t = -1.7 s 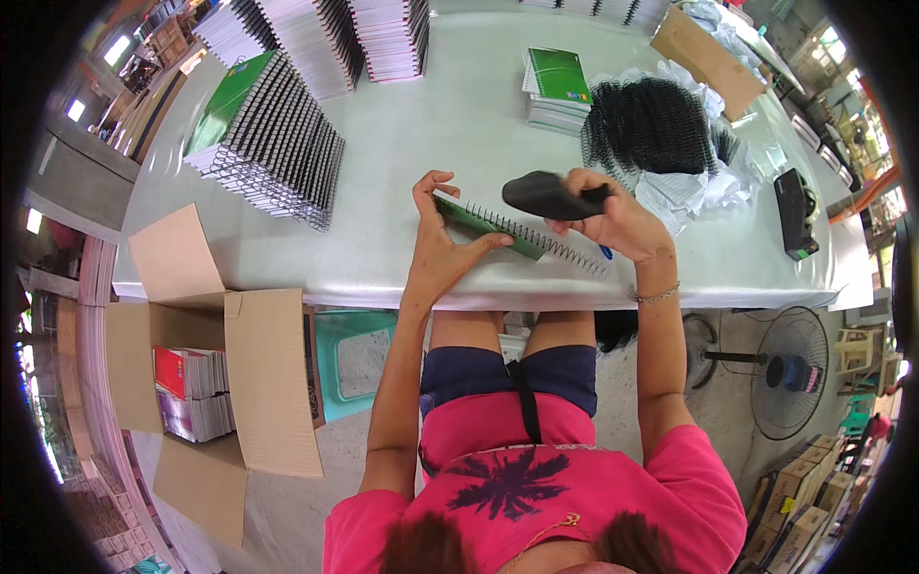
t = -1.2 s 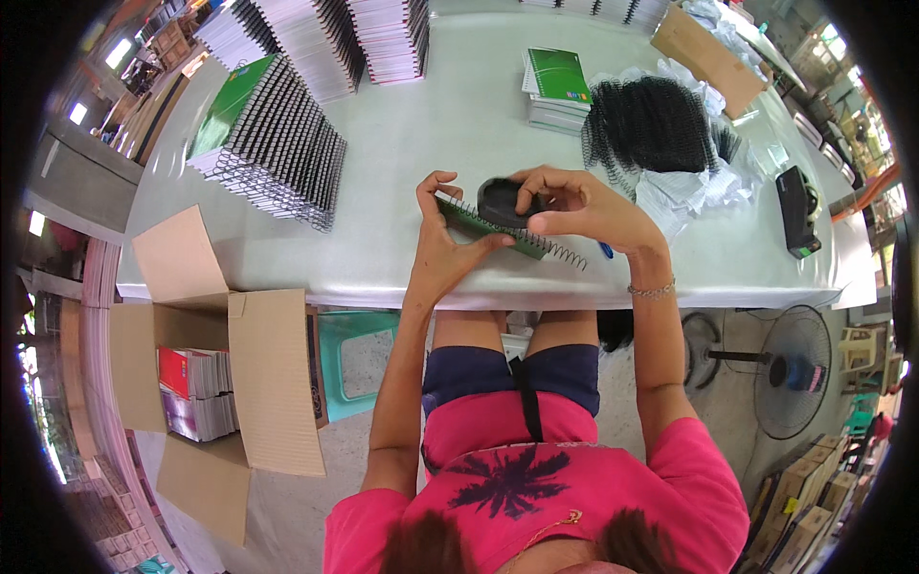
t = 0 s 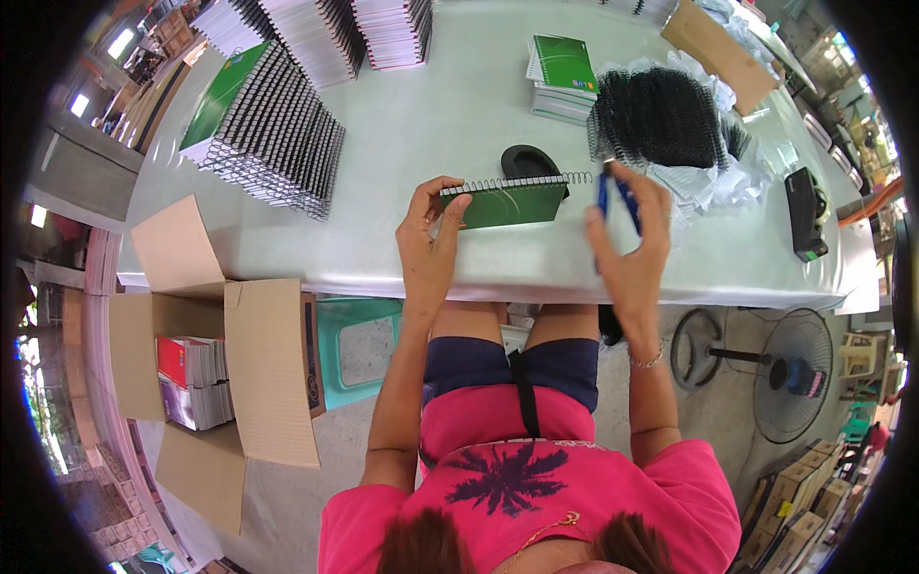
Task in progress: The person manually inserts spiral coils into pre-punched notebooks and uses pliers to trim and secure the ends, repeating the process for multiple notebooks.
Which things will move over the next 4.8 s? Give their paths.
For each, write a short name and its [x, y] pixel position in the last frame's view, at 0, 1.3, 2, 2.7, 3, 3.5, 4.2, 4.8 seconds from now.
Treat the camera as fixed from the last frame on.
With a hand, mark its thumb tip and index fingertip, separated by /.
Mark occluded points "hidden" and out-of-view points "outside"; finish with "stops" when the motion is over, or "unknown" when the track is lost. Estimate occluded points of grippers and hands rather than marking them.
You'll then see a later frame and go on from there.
green spiral notebook: [510, 204] [418, 126] [231, 88] [217, 92] stops
green spiral notebook: [564, 65] [564, 65] [564, 65] [569, 61] [579, 65] [556, 189] [538, 229] [517, 233]
black spiral coil: [520, 182] [401, 83] hidden hidden hidden hidden hidden hidden
left hand: [463, 196]/[454, 184] [354, 139]/[334, 123] [187, 116]/[187, 129] [350, 136]/[343, 133] [506, 150]/[506, 136] [495, 202]/[496, 160] [481, 237]/[492, 214] [503, 235]/[512, 216]
right hand: [585, 217]/[608, 170] [597, 204]/[606, 178] [594, 180]/[596, 162] [571, 100]/[569, 83] [598, 95]/[597, 85] [560, 226]/[586, 175] [532, 241]/[540, 203] [641, 166]/[632, 141]

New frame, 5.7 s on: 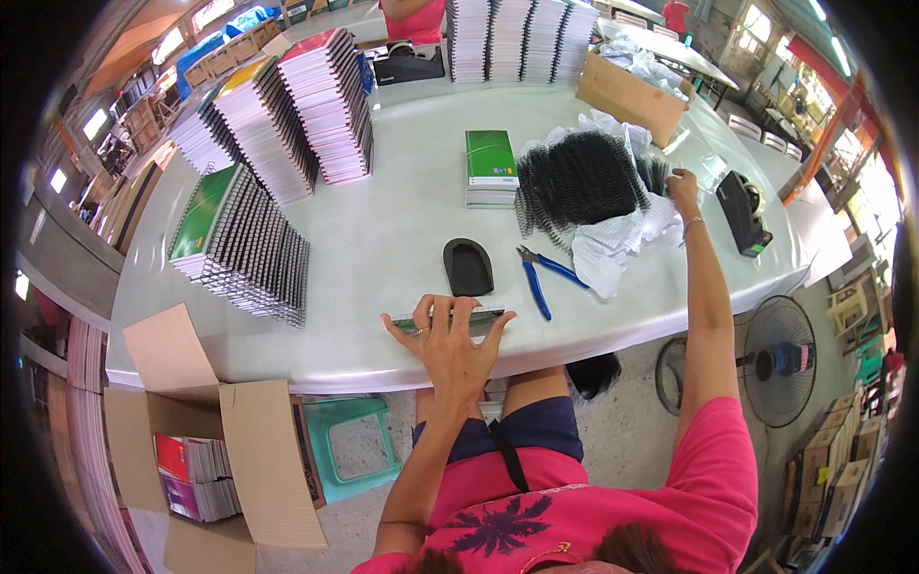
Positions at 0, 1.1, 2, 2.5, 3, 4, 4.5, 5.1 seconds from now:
green spiral notebook: [459, 323] [463, 314] [454, 316] [438, 309] [436, 304] [438, 305] [437, 307] [422, 313]
black spiral coil: hidden hidden hidden hidden [510, 282] [508, 281] [493, 288] [493, 300]
left hand: [505, 317]/[472, 308] [501, 300]/[479, 299] [501, 300]/[478, 299] [480, 297]/[456, 293] [478, 300]/[454, 287] [477, 300]/[454, 285] [473, 303]/[456, 289] [451, 312]/[405, 292]
right hand: [661, 176]/[668, 169] [570, 247]/[561, 234] [485, 415]/[479, 382] [486, 406]/[467, 380] [508, 293]/[503, 274] [504, 293]/[498, 281] [491, 294]/[489, 285] [479, 300]/[471, 290]

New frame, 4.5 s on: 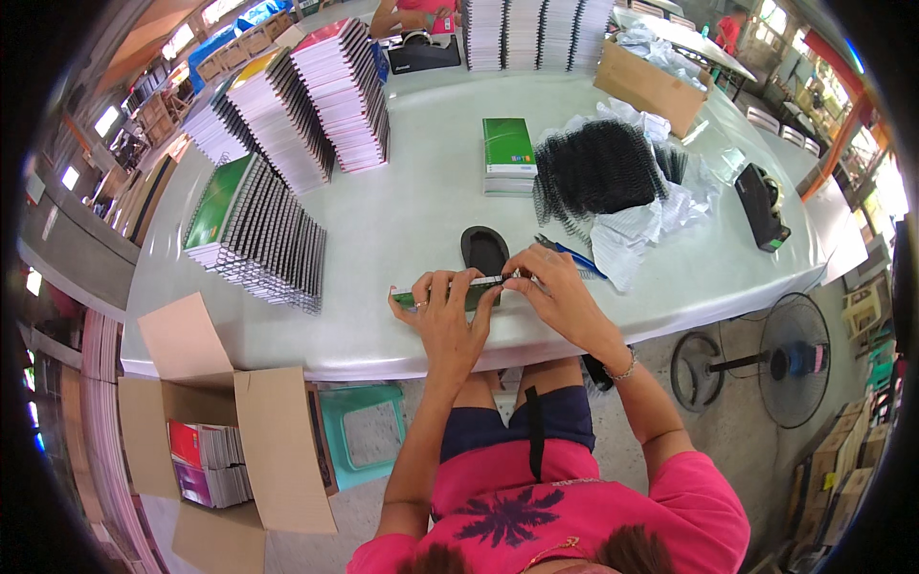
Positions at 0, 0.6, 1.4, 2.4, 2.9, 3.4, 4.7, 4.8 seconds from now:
black rubber heel-shaped pad: [484, 250] [484, 250] [518, 273] [515, 283] [507, 291] [496, 284] [467, 286] [463, 286]
black spiral coil: [514, 276] [514, 288] [546, 299] [544, 323] [532, 319] [521, 315] [509, 309] [505, 306]
left hand: [494, 290]/[476, 276] [471, 299]/[425, 279] [473, 301]/[430, 285] [483, 316]/[442, 290] [480, 315]/[441, 288] [484, 315]/[440, 289] [486, 312]/[429, 269] [488, 314]/[430, 271]
right hand: [512, 282]/[510, 273] [499, 288]/[492, 277] [536, 283]/[509, 276] [557, 281]/[524, 287] [528, 314]/[523, 303] [516, 297]/[509, 290] [495, 302]/[491, 288] [494, 310]/[486, 294]

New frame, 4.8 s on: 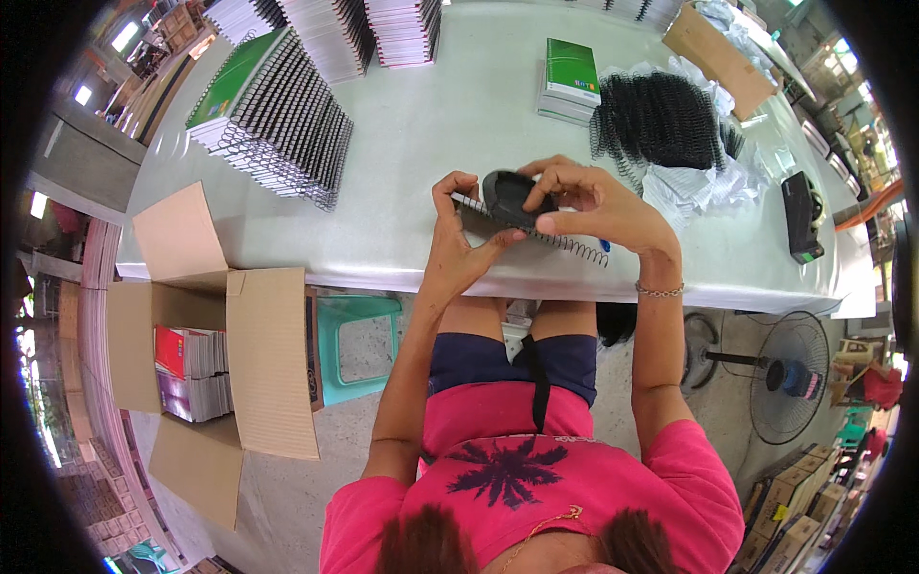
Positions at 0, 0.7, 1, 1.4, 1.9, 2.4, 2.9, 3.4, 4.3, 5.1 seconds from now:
green spiral notebook: [488, 221] [518, 206] [532, 204] [525, 206] [536, 198] [542, 190] [384, 12] [214, 54] [244, 73] [231, 75]
black rubber heel-shaped pad: [513, 198] [537, 171] stops
blue-handled pliers: [605, 244] [599, 206] [606, 196] [567, 226] [505, 244] [525, 262] [614, 200] [609, 202] [612, 200] [617, 204]
black spiral coil: [543, 234] [527, 188] [538, 190] [542, 186] [541, 181] [542, 173] outside hidden hidden hidden
left hand: [522, 238]/[466, 179] [492, 202]/[471, 175] [493, 199]/[488, 187] [490, 205]/[488, 190] [483, 207]/[490, 188] [489, 208]/[491, 184] [281, 37]/[298, 21] outside [287, 67]/[292, 23] [331, 37]/outside
right hand: [540, 234]/[531, 214] [575, 207]/[592, 176] [601, 213]/[620, 175] [558, 247]/[574, 196] [502, 270]/[501, 219] [529, 256]/[518, 223] [600, 207]/[604, 184] [598, 209]/[601, 187] [602, 208]/[605, 184] [601, 166]/[602, 151]

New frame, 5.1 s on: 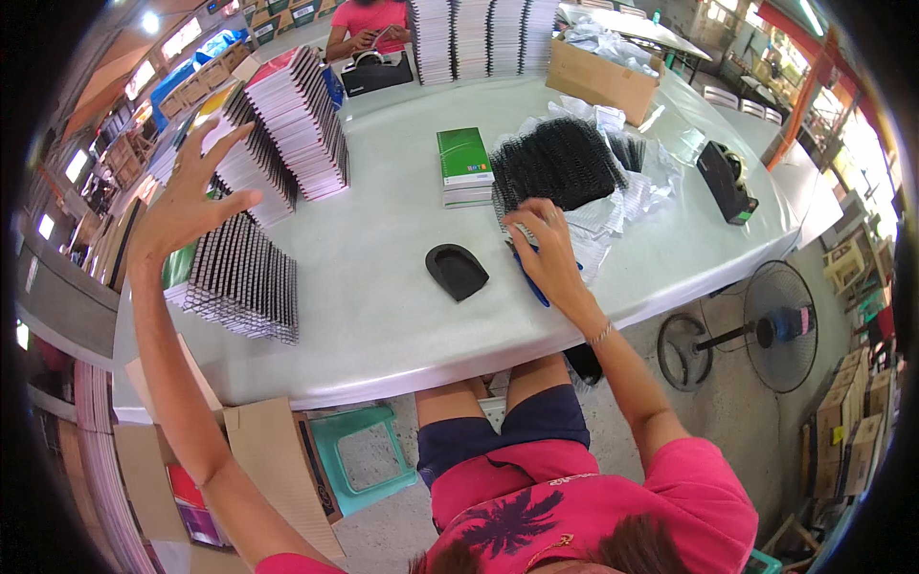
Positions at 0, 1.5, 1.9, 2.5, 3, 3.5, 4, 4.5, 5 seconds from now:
green spiral notebook: [462, 154] [462, 158] [466, 202] [476, 303] [471, 320] [464, 319] [462, 324] [457, 325] [458, 316]
black spiral coil: hidden hidden hidden hidden hidden hidden hidden [644, 153] [615, 162]
left hand: [253, 198]/[241, 129] [455, 265]/[437, 227] [431, 243]/[432, 219] [449, 329]/[455, 304] [435, 339]/[450, 310] [487, 323]/[466, 308] [507, 325]/[466, 320] [500, 323]/[469, 319] [494, 310]/[463, 305]
right hand: [511, 235]/[507, 221] [486, 191]/[477, 181] [495, 247]/[499, 233] [503, 319]/[514, 277] [484, 326]/[487, 291] [492, 328]/[484, 289] [637, 158]/[639, 149] [648, 157]/[651, 152] [606, 167]/[590, 151]

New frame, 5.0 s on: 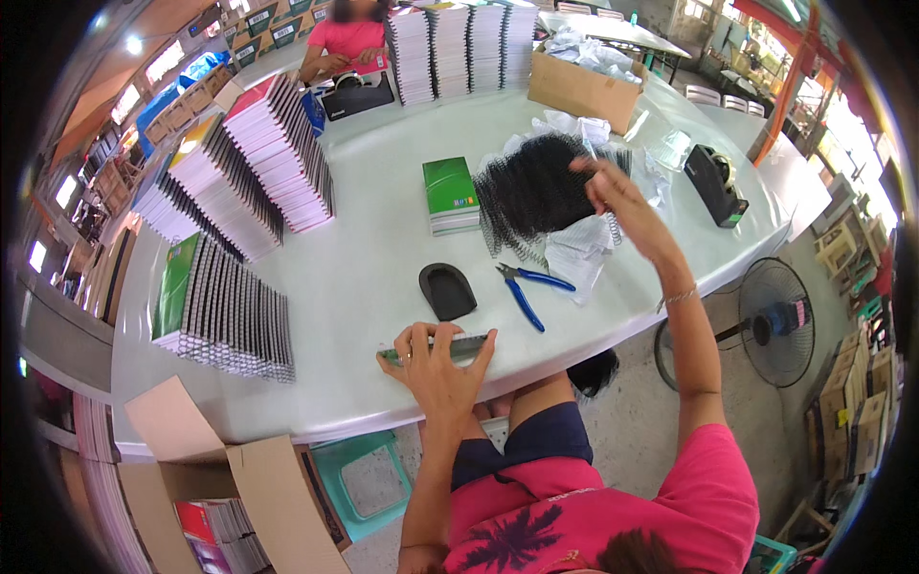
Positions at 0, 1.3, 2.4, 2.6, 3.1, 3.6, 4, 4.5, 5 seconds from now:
green spiral notebook: [448, 349] [439, 343] [426, 348] stops
black rubber heel-shaped pad: [447, 290] [447, 290] [447, 290] [439, 292] [490, 328] [464, 318] [468, 322] [450, 333] [442, 315]
black spiral coil: [597, 179] [501, 308] [513, 325] [516, 353] [510, 348] [496, 352] [497, 349] [489, 348] [473, 348]
left hand: [484, 340]/[453, 338] [477, 333]/[455, 323] [458, 344]/[401, 329] [450, 354]/[396, 335] [448, 352]/[394, 334] [446, 356]/[394, 335] [443, 356]/[390, 330] [446, 359]/[366, 315] [444, 359]/[372, 314]
right hand: [588, 186]/[571, 169] [496, 318]/[490, 305] [478, 317]/[465, 295] [468, 322]/[447, 297] [523, 332]/[486, 320] [481, 346]/[480, 324] [478, 331]/[482, 313] [475, 344]/[473, 330] [460, 336]/[463, 321]

